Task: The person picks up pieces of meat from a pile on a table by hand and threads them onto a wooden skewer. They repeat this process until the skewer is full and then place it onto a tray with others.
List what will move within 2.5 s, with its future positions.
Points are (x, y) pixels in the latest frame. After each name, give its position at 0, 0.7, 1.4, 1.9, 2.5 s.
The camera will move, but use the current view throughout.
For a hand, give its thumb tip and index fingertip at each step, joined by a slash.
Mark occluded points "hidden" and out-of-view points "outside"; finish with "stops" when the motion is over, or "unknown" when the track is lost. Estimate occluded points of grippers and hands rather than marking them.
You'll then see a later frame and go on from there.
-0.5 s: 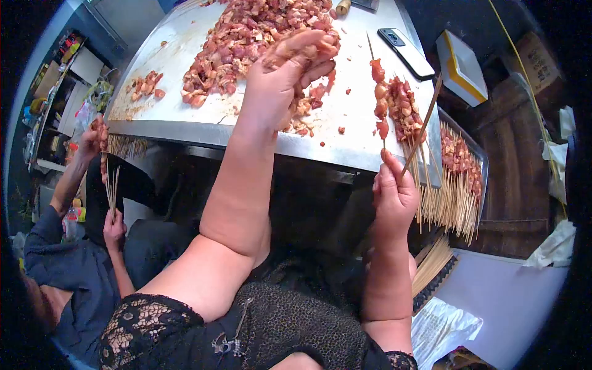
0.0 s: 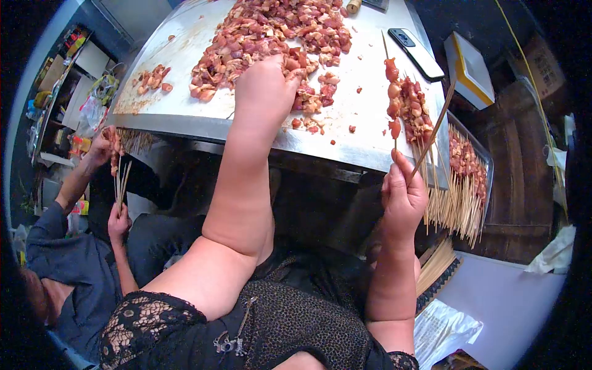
piece of raw meat: hidden hidden hidden (273, 66) (330, 77)
left hand: (295, 72)/(291, 65) (322, 85)/(329, 72) (309, 96)/(303, 88) (281, 64)/(279, 55) (333, 88)/(330, 79)

